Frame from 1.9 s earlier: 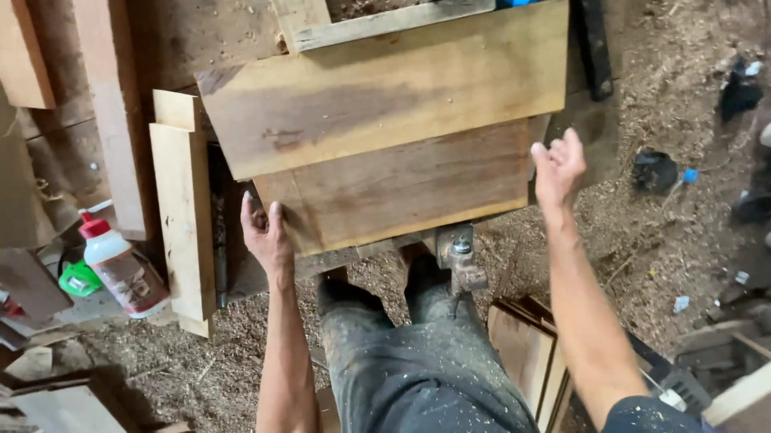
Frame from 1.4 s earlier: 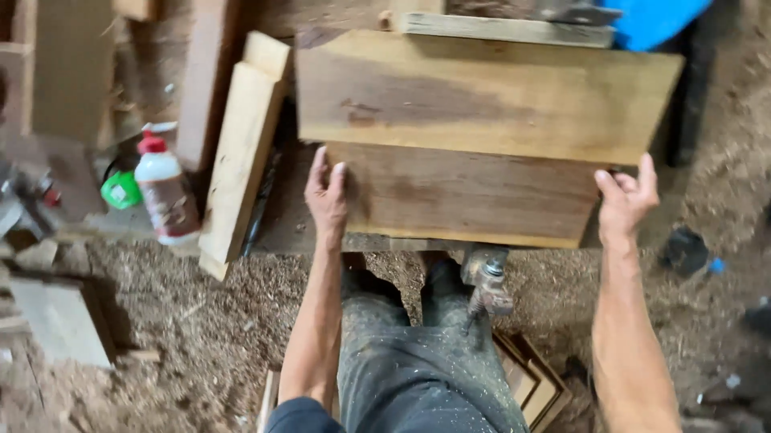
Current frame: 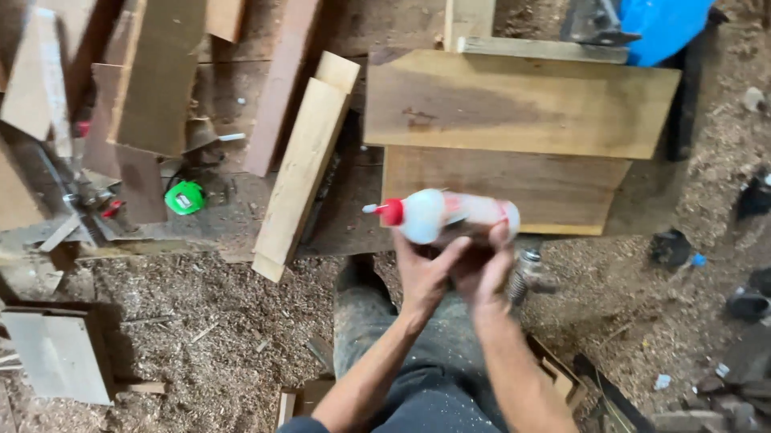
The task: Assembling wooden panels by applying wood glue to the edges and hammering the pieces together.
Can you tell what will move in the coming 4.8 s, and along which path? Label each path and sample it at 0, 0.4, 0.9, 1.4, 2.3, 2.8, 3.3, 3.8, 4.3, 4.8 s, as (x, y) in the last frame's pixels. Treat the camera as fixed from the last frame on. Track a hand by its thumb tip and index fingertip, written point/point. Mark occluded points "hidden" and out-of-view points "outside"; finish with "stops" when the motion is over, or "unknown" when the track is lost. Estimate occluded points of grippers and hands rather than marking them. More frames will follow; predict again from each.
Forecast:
white glue bottle with red cap: (452, 216) (691, 248) (716, 278) (615, 240) (434, 208) (427, 242) (445, 249) (525, 259) (673, 277) outside
shorter brown wooden board: (506, 186) (506, 186) (518, 199) (493, 254) (482, 270) (512, 255) (519, 261) (518, 257) (529, 258) (514, 252)
left hand: (472, 242)/(416, 203) (399, 175)/(366, 158) (361, 179)/(384, 184) (377, 238)/(383, 213) (357, 242)/(381, 231) (399, 230)/(381, 219) (396, 239)/(384, 225) (393, 240)/(386, 231) (392, 242)/(394, 230) (388, 236)/(390, 221)
right hand: (497, 210)/(477, 203) (742, 260)/(701, 230) (768, 292)/(719, 272) (628, 233)/(636, 243) (405, 253)/(409, 248) (417, 288)/(421, 286) (433, 299)/(447, 285) (519, 294)/(534, 291) (651, 294)/(675, 286) (741, 279)/outside

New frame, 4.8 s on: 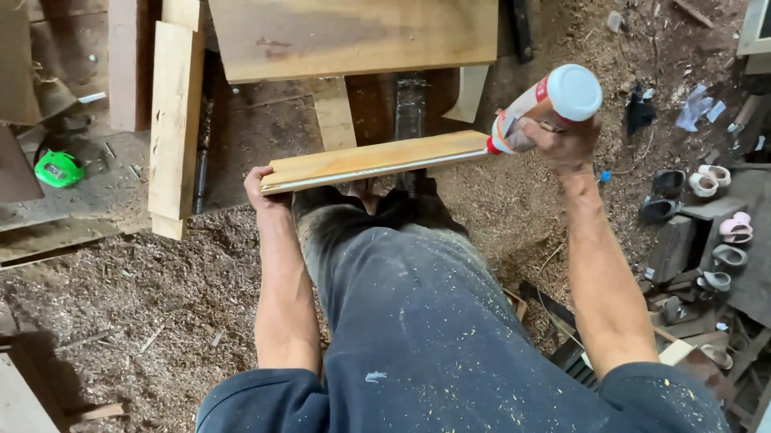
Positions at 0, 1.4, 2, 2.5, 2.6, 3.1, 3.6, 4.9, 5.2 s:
white glue bottle with red cap: (547, 109) (270, 137) (411, 125) (581, 115) (588, 119) (366, 146) (253, 153) (319, 161) (349, 159)
left hand: (270, 172)/(276, 162) (270, 168)/(272, 164) (271, 170)/(275, 165) (272, 160)/(274, 154) (271, 155)/(272, 153) (268, 154)/(266, 151) (267, 153)/(262, 147) (263, 157)/(258, 153) (265, 158)/(263, 154)
right hand: (521, 118)/(550, 104) (260, 158)/(269, 145) (384, 138)/(406, 108) (560, 120)/(586, 114) (577, 121)/(595, 121) (364, 129)/(364, 123) (233, 165)/(250, 138) (310, 170)/(315, 168) (333, 162)/(340, 160)

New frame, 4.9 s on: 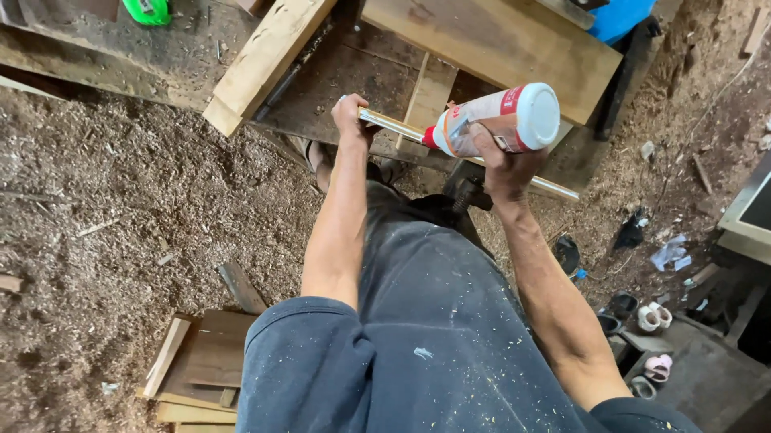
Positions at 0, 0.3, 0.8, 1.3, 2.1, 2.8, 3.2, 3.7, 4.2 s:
white glue bottle with red cap: (495, 123) (520, 135) (549, 150) (576, 171) (628, 202) (664, 219) (673, 223) (621, 237) (608, 160)
shorter brown wooden board: (467, 154) (467, 153) (461, 152) (462, 154) (462, 155) (466, 153) (470, 153) (484, 133) (480, 107)
left hand: (365, 103)/(357, 97) (366, 105)/(361, 101) (366, 106)/(361, 104) (368, 107)/(360, 107) (366, 107)/(362, 108) (369, 107)/(363, 109) (368, 110)/(366, 108) (372, 75)/(380, 66) (365, 37)/(375, 50)
right hand: (480, 127)/(486, 128) (501, 131)/(512, 132) (529, 142)/(547, 141) (560, 168)/(588, 163) (609, 192)/(650, 191) (652, 207)/(688, 212) (669, 216)/(694, 217) (642, 242)/(622, 231) (634, 164)/(620, 154)

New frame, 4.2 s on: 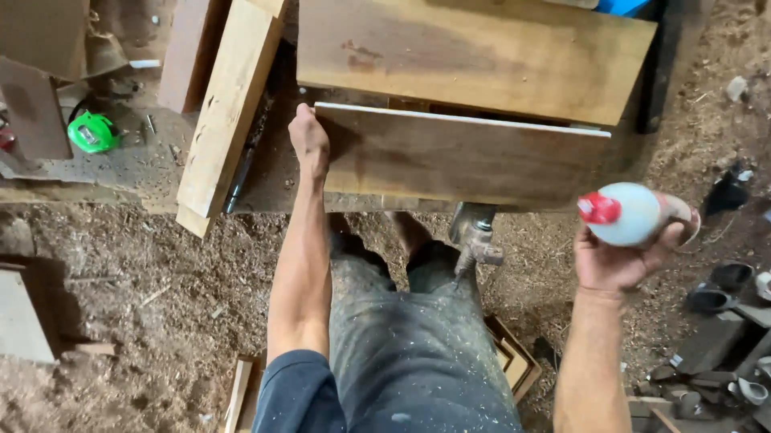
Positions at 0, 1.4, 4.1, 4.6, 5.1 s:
white glue bottle with red cap: (638, 216) (575, 190) hidden outside outside
longer yellowish wooden board with dark patch: (470, 54) (512, 37) (509, 62) (524, 44) (529, 36)
left hand: (301, 113)/(315, 125) (299, 48)/outside (315, 110)/(330, 18) (313, 115)/(305, 8) (312, 88)/outside
right hand: (676, 228)/(657, 201) (591, 212)/(592, 179) unknown

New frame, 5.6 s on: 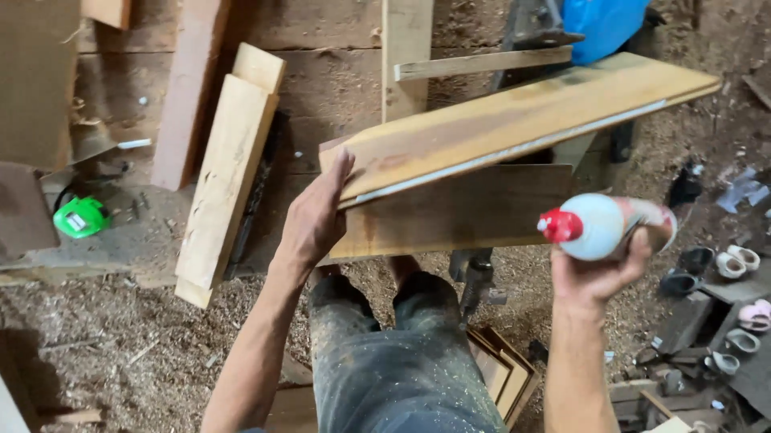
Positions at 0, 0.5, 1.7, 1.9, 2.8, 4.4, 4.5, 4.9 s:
white glue bottle with red cap: (612, 226) (609, 245) (469, 101) (479, 99) (587, 99) hidden hidden hidden
longer yellowish wooden board with dark patch: (512, 126) (471, 127) (527, 89) (526, 92) (521, 93) (512, 91) (514, 91) (531, 100)
left hand: (327, 198)/(339, 149) (319, 159)/(353, 137) (320, 140)/(334, 57) (316, 144)/(335, 60) (320, 146)/(336, 56) (321, 145)/(345, 49) (319, 144)/(343, 51) (343, 145)/(354, 84)
right hand: (638, 235)/(625, 210) (632, 254)/(620, 229) (436, 110)/(468, 94) (442, 105)/(479, 84) (556, 87)/(623, 56) unknown

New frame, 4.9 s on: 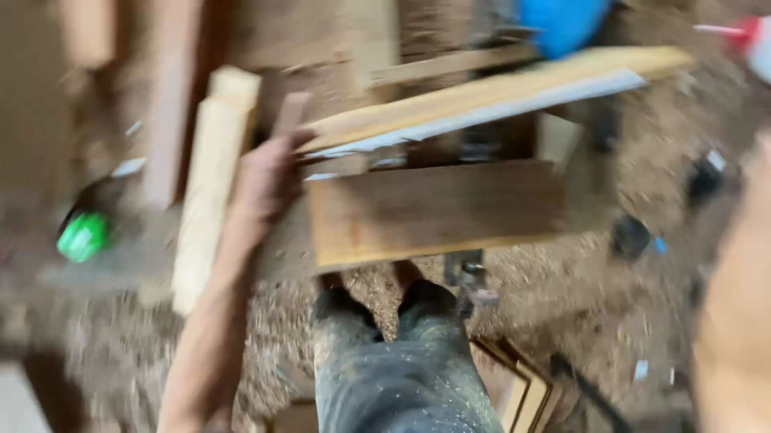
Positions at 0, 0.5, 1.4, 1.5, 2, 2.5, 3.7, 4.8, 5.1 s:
shorter brown wooden board: (436, 213) (436, 213) (436, 213) (436, 213) (436, 213) (436, 213) (447, 195) (466, 204) (457, 208)
longer yellowish wooden board with dark patch: (488, 102) (447, 132) (436, 126) (436, 126) (436, 126) (447, 116) (440, 128) stops
left hand: (296, 157)/(300, 100) (294, 161)/(310, 139) (236, 337)/(196, 318) (231, 331)/(194, 312) (240, 240)/(228, 217) (289, 121)/(262, 105) (328, 202)/(289, 189) (436, 144)/(454, 102) (438, 144)/(455, 102)

